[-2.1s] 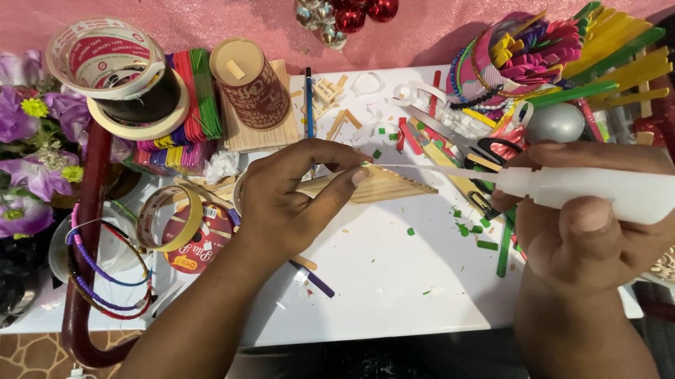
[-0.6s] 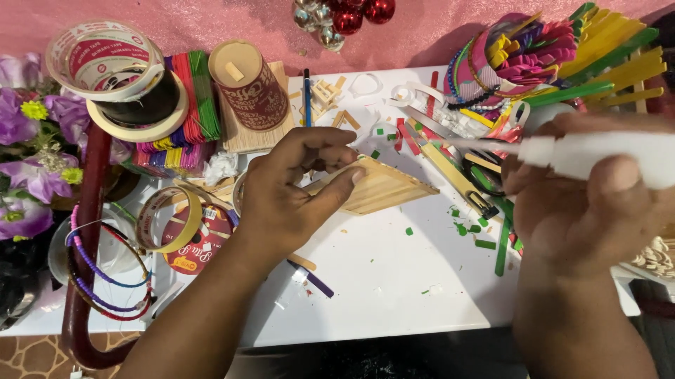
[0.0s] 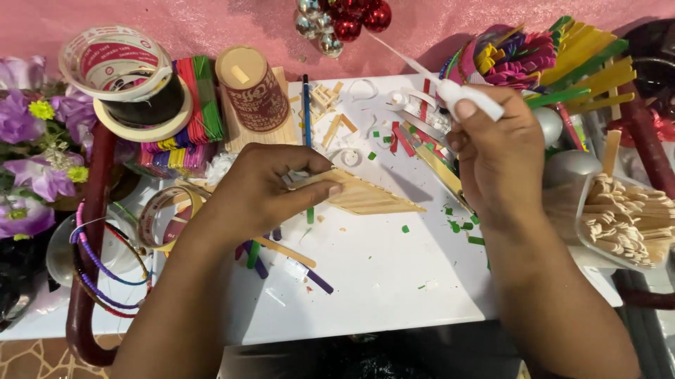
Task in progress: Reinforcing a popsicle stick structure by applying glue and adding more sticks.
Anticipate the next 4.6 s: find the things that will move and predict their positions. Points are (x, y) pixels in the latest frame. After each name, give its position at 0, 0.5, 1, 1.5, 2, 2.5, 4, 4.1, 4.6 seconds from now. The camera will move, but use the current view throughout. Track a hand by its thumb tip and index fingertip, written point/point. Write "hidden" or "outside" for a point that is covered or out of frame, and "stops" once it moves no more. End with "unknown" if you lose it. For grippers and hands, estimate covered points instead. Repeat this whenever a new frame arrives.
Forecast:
white glue bottle with long nozzle: (467, 100) (408, 133) (394, 145) hidden hidden hidden hidden hidden hidden
square popsicle stick panel: (364, 194) (397, 211) (448, 290) (373, 160) (353, 143) (366, 147) (399, 216) (399, 220) (405, 200)
left hand: (337, 187)/(327, 188) (357, 218)/(346, 207) (386, 306)/(406, 300) (334, 157)/(317, 155) (310, 137)/(294, 133) (321, 146)/(300, 145) (339, 201)/(376, 201) (360, 216)/(379, 206) (369, 196)/(371, 200)
right hand: (460, 106)/(469, 97) (404, 135)/(397, 116) (385, 152)/(397, 139) (385, 145)/(394, 129) (385, 135)/(394, 120) (419, 176)/(416, 140) (423, 198)/(404, 167) (434, 188)/(442, 128) (452, 174)/(432, 171)

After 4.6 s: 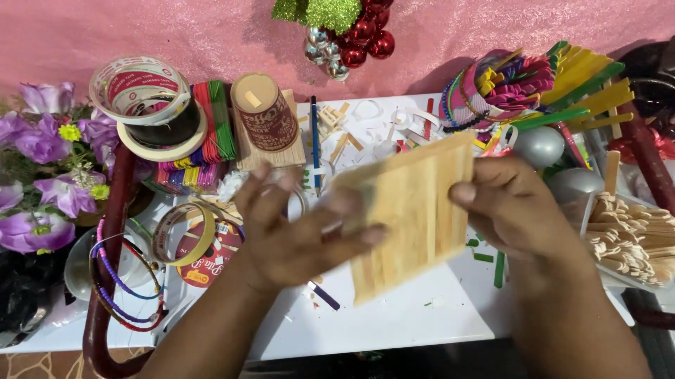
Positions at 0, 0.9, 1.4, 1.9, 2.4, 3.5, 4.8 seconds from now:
square popsicle stick panel: (409, 216) (396, 190) (389, 251) stops
left hand: (373, 213)/(374, 218) (332, 175)/(318, 130) (375, 215)/(373, 196) (402, 278)/(411, 226) (418, 280)/(410, 220) outside (349, 301)/(353, 267)
right hand: (454, 192)/(434, 189) (432, 177)/(427, 165) (412, 192)/(391, 170) (504, 199)/(488, 182) outside outside (435, 287)/(432, 254)

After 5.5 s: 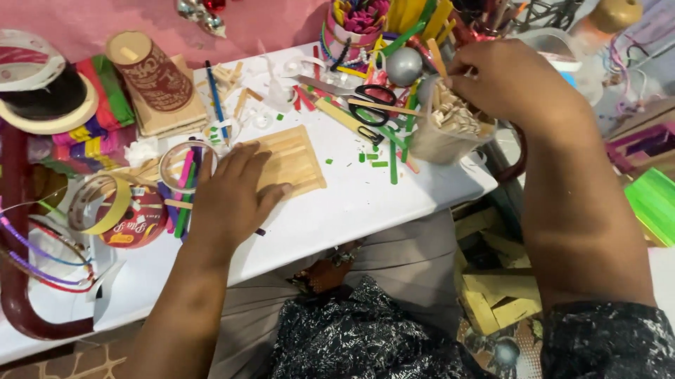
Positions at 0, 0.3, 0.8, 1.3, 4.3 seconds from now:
square popsicle stick panel: (283, 165) (283, 165) (283, 165) (283, 165) (289, 144)
left hand: (284, 190)/(267, 156) (283, 190)/(274, 160) (293, 176)/(282, 150) outside (298, 196)/(279, 90)
right hand: (457, 79)/(455, 73) (440, 81)/(443, 68) (619, 45)/(643, 32) outside unknown

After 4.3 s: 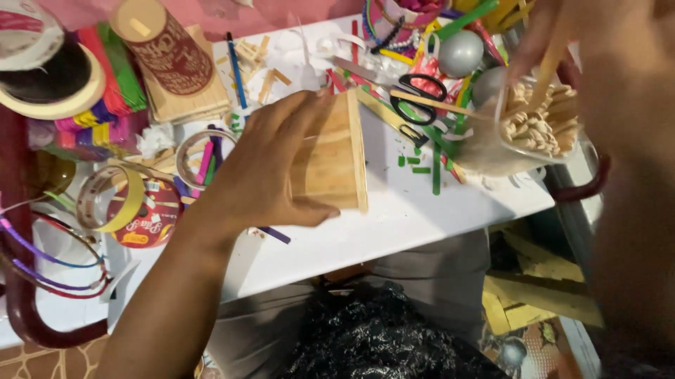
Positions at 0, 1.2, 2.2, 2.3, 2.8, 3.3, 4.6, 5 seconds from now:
square popsicle stick panel: (327, 153) (345, 167) (352, 164) (353, 159) (352, 138) stops
plain wooden popsicle stick: hidden (427, 57) (338, 125) (338, 121) (347, 102) (350, 109) (354, 118) (347, 139)
left hand: (333, 217)/(327, 98) (325, 135)/(326, 116) (326, 135)/(325, 134) (318, 131)/(319, 132) (292, 120)/(293, 122) (293, 129)/(279, 123) (303, 140)/(286, 128) (325, 154)/(320, 131)

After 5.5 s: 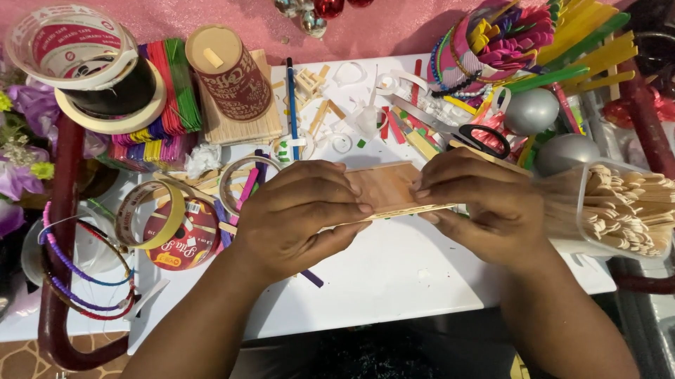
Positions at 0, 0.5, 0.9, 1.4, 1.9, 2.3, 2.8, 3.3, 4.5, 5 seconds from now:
white glue bottle with long nozzle: (369, 118) (369, 118) (369, 118) (369, 118) (369, 118) (369, 118) (369, 118) (369, 118) (374, 118) (432, 93)
square popsicle stick panel: (383, 193) (386, 187) (388, 197) (387, 205) (386, 204) (381, 200) (380, 196) (375, 195) (338, 188) (326, 183)
plain wooden popsicle stick: (395, 214) (396, 204) (402, 187) (402, 176) (387, 196) (381, 201) (396, 215) (391, 217) (284, 165) (338, 178)
left hand: (369, 221)/(366, 211) (353, 217)/(342, 197) (343, 200)/(337, 186) (337, 188)/(334, 183) (364, 205)/(359, 197) (369, 208)/(362, 194) (380, 211)/(378, 212) (372, 202)/(369, 207) (294, 159)/(287, 154) (315, 191)/(307, 186)
right hand: (425, 214)/(422, 198) (442, 204)/(437, 190) (441, 192)/(440, 181) (436, 179)/(438, 171) (426, 197)/(424, 189) (429, 202)/(431, 189) (408, 219)/(402, 205) (406, 219)/(397, 208) (368, 122)/(384, 115) (423, 100)/(425, 89)

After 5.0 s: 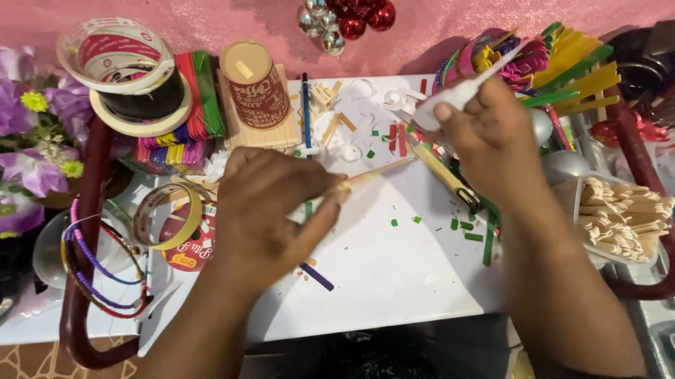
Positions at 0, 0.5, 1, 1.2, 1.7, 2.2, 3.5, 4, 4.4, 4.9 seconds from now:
white glue bottle with long nozzle: (445, 105) (510, 127) (547, 120) (560, 120) (565, 116) (544, 121) (559, 129) (549, 143) (547, 148) (546, 150)
square popsicle stick panel: (353, 182) (339, 161) (342, 164) (341, 161) (385, 189) (383, 190) (360, 178) stops
plain wooden popsicle stick: (364, 178) (374, 180) (376, 178) (379, 180) hidden hidden (382, 180) stops
left hand: (343, 190)/(336, 185) (348, 174)/(356, 180) (351, 169)/(359, 180) (353, 171)/(360, 180) (360, 188)/(356, 181) (358, 185)/(355, 182) (361, 175)/(360, 203) (358, 176)/(361, 199) (361, 176)/(363, 198) (364, 175)/(363, 198)
right hand: (436, 112)/(437, 102) (505, 144)/(517, 117) (561, 122)/(520, 128) (580, 125)/(545, 108) (586, 111)/(559, 107) (552, 124)/(546, 116) (574, 127)/(551, 119) (547, 141)/(533, 130) (531, 147)/(523, 135) (532, 150)/(521, 139)

